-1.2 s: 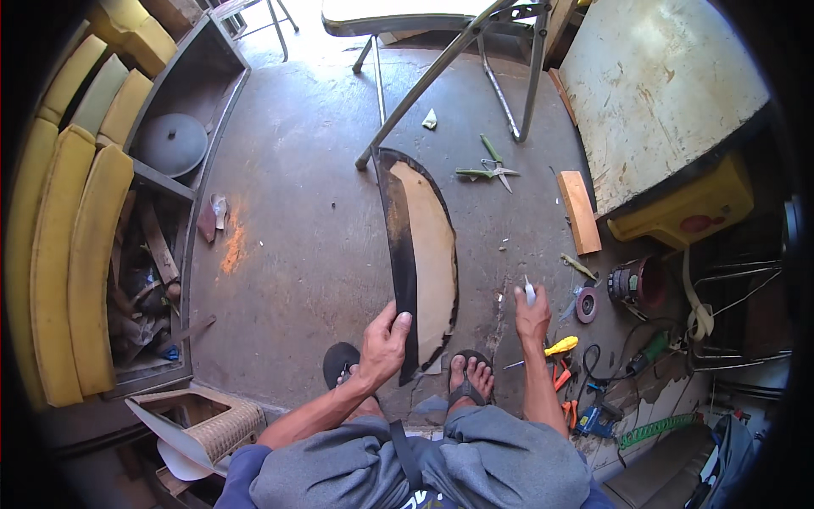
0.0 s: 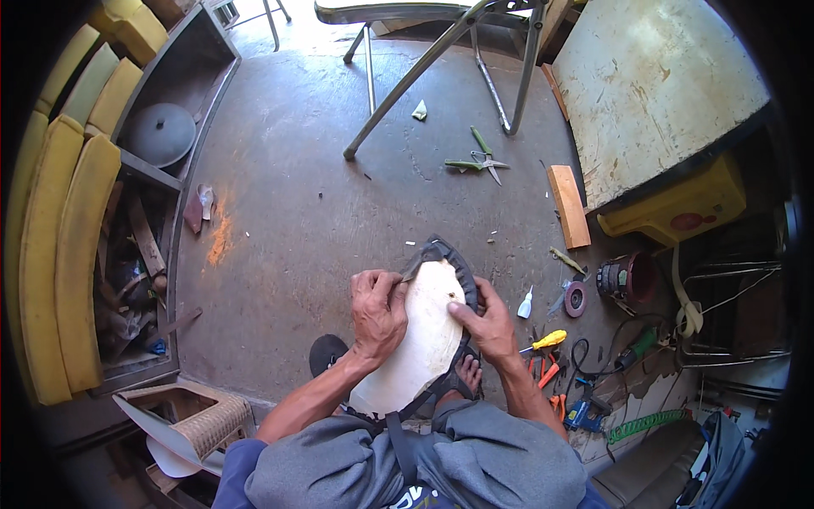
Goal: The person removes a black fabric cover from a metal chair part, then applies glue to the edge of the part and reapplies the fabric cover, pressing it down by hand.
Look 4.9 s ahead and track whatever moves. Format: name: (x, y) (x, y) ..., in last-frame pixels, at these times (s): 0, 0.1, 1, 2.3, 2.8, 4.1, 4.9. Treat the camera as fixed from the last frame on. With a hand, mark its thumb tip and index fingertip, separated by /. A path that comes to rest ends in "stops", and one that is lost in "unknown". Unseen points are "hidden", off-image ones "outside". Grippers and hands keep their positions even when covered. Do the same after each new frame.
half-round chair panel with black fabric cover: (417, 331) (419, 334) (341, 304) (403, 291) (389, 316) (411, 349) (423, 384)
left hand: (400, 285)/(396, 279) (404, 286)/(401, 281) (343, 263)/(358, 255) (330, 272)/(354, 254) (340, 284)/(354, 264) (352, 301)/(354, 292) (363, 357)/(356, 343)
right hand: (449, 308)/(455, 284) (440, 307)/(450, 286) (383, 385)/(381, 292) (366, 362)/(358, 313) (421, 267)/(397, 276) (374, 296)/(382, 294) (375, 355)/(377, 339)

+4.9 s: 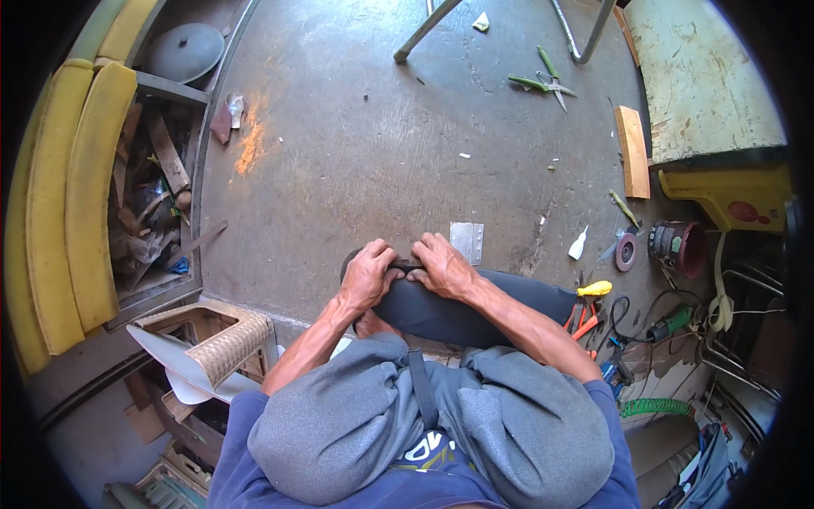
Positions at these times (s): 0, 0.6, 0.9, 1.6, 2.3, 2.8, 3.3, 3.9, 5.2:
half-round chair panel with black fabric cover: (460, 313) (459, 311) (455, 315) (458, 322) (466, 324) (473, 315) (481, 319) (435, 247) (411, 240)
left hand: (399, 275)/(394, 260) (387, 266)/(390, 258) (384, 269)/(380, 264) (388, 273)/(380, 280) (410, 312)/(404, 288) (411, 314)/(405, 295) (409, 312)/(408, 298) (382, 283)/(385, 280) (386, 314)/(386, 310)
right hand: (413, 275)/(417, 257) (417, 263)/(419, 257) (408, 264)/(410, 256) (399, 279)/(417, 277) (420, 291)/(427, 286) (426, 295)/(431, 292) (412, 293)/(428, 286) (578, 236)/(601, 241) (428, 287)/(406, 246)

